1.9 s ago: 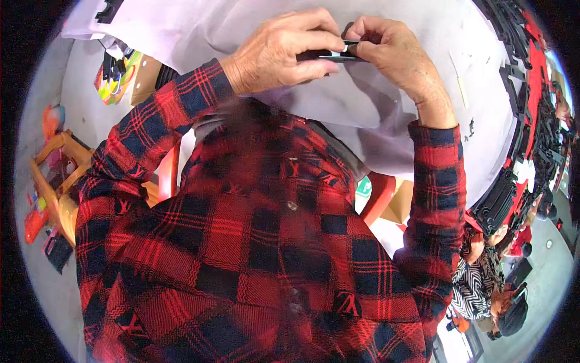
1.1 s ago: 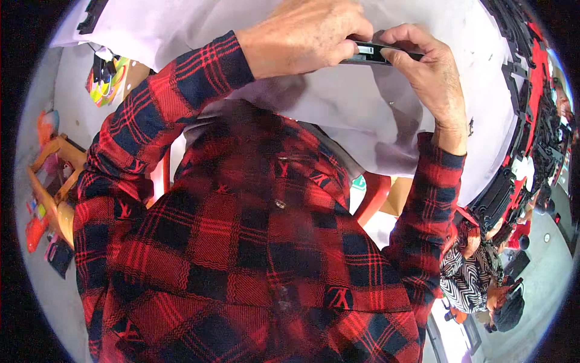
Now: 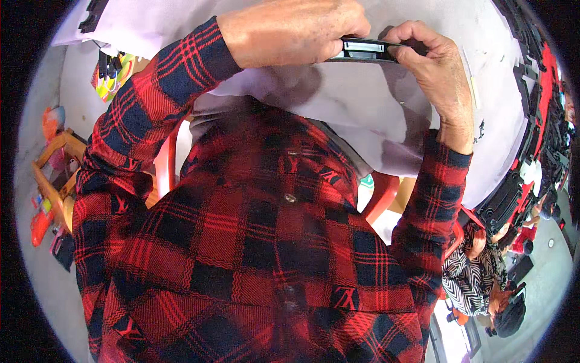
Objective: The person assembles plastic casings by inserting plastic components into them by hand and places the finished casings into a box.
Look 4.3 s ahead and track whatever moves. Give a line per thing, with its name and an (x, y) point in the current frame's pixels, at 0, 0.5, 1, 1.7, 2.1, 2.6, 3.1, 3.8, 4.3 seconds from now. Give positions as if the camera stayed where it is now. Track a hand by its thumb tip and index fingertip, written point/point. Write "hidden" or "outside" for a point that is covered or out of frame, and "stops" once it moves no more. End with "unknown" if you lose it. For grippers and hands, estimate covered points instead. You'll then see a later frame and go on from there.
left hand: (336, 36)/(334, 35) (341, 42)/(334, 40) (343, 39)/(341, 40) (344, 39)/(340, 38) (344, 39)/(338, 39) (340, 42)/(345, 38) (341, 44)/(348, 40) (342, 46)/(349, 42) (346, 43)/(352, 43)

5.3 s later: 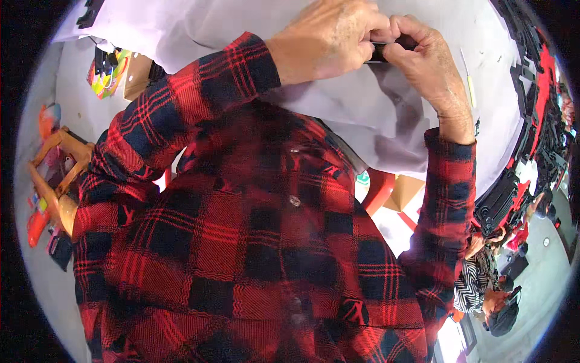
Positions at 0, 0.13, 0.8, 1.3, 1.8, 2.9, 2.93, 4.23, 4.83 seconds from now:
long black plastic casing: (375, 53) (374, 53) (371, 56) (373, 53) (374, 53) (358, 52) (359, 52) (345, 58) (350, 52)
left hand: (369, 43)/(380, 37) (368, 44)/(380, 37) (357, 46)/(377, 38) (364, 46)/(377, 37) (363, 45)/(379, 40) (351, 42)/(359, 29) (346, 41)/(353, 27) (331, 46)/(345, 35) (334, 48)/(347, 33)
right hand: (389, 50)/(388, 46) (386, 50)/(384, 44) (380, 50)/(381, 38) (389, 51)/(389, 49) (387, 50)/(383, 43) (392, 48)/(385, 43) (392, 49)/(386, 43) (355, 49)/(356, 40) (370, 43)/(364, 32)

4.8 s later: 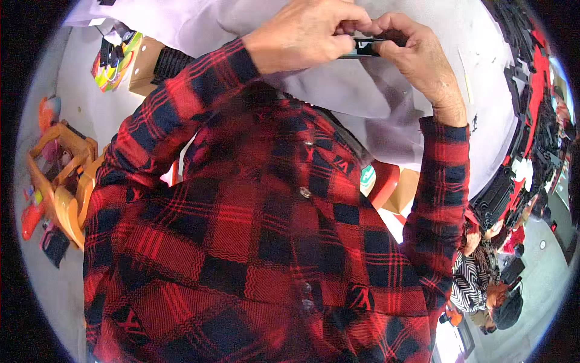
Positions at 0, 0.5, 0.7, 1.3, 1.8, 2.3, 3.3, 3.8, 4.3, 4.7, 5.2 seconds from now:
long black plastic casing: (363, 47) (370, 44) (369, 45) (369, 44) (370, 45) (376, 46) (390, 49) (391, 48) (388, 52) (386, 49) (395, 48)
left hand: (353, 41)/(363, 29) (342, 54)/(361, 28) (342, 52)/(362, 29) (334, 52)/(352, 30) (342, 54)/(367, 24) (344, 62)/(361, 31) (379, 44)/(377, 38) (383, 42)/(382, 35) (380, 41)/(392, 33) (381, 45)/(394, 35) (391, 42)/(399, 37)
right hand: (380, 40)/(375, 31) (398, 64)/(396, 49) (391, 70)/(388, 50) (374, 77)/(385, 47) (376, 87)/(385, 49) (361, 88)/(361, 46) (403, 48)/(397, 41) (399, 48)/(397, 43) (395, 46)/(397, 45) (393, 43)/(401, 42) (400, 45)/(410, 47)

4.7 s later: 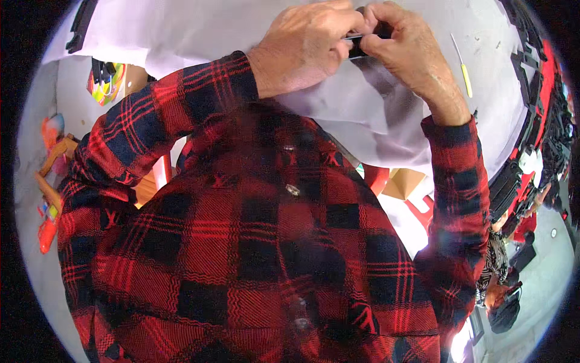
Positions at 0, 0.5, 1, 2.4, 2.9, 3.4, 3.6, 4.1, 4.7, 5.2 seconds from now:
long black plastic casing: (356, 44) (367, 36) (363, 38) (355, 38) (352, 38) (352, 41) (355, 42) (351, 42) (351, 40) (361, 36)
left hand: (348, 42)/(362, 28) (360, 37)/(371, 27) (355, 41)/(371, 28) (351, 37)/(364, 26) (331, 65)/(335, 27) (321, 66)/(326, 41) (323, 66)/(326, 44) (311, 70)/(325, 27) (315, 65)/(327, 26) (316, 69)/(331, 39)
right hand: (366, 36)/(376, 33) (376, 36)/(387, 38) (370, 36)/(375, 38) (364, 32)/(370, 28) (407, 39)/(402, 22) (354, 66)/(358, 44) (355, 68)/(359, 43) (367, 59)/(383, 35) (327, 39)/(338, 22) (335, 40)/(336, 23)

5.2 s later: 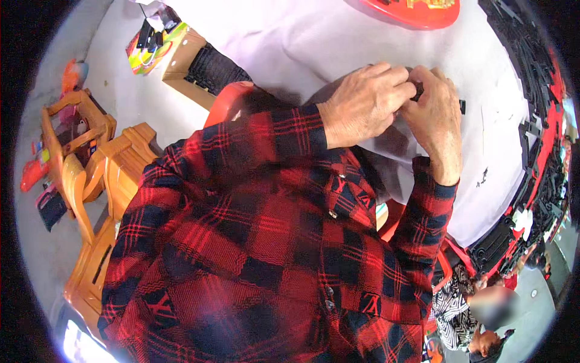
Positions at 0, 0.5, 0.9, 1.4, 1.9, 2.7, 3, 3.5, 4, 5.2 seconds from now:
long black plastic casing: (412, 93) (402, 89) (392, 75) outside outside outside outside outside stops
left hand: (388, 111)/(410, 91) (384, 109)/(404, 87) (357, 90)/(366, 60) outside outside outside outside outside outside (381, 75)/(393, 61)
right hand: (406, 92)/(409, 80) (406, 91)/(410, 81) (466, 126)/(467, 127) (449, 124)/(450, 129) (449, 125)/(451, 128) (448, 125)/(450, 128) (449, 126)/(451, 129) (446, 127)/(448, 131) (447, 126)/(450, 127) (523, 115)/(529, 137)

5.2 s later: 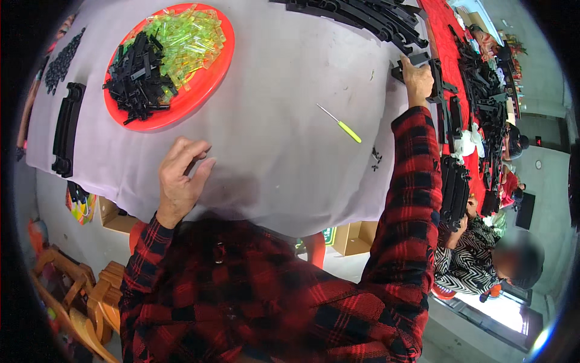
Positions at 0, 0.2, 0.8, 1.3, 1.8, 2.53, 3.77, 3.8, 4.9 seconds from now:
long black plastic casing: (417, 61) (412, 59) (380, 76) (205, 194) (218, 174) (232, 166) (223, 135) (223, 135) (245, 145)
left hand: (208, 162)/(206, 145) (209, 163)/(206, 147) (211, 156)/(208, 142) (171, 157)/(199, 131) (190, 182)/(194, 160) (196, 178)/(183, 135) (213, 145)/(208, 122) stops
right hand: (398, 55)/(420, 68) (388, 58)/(412, 68) (355, 75)/(363, 75) (233, 245)/(221, 247) (264, 199)/(270, 179) (280, 179)/(288, 160) (199, 69)/(209, 55) (200, 69)/(209, 55) (279, 126)/(275, 118)

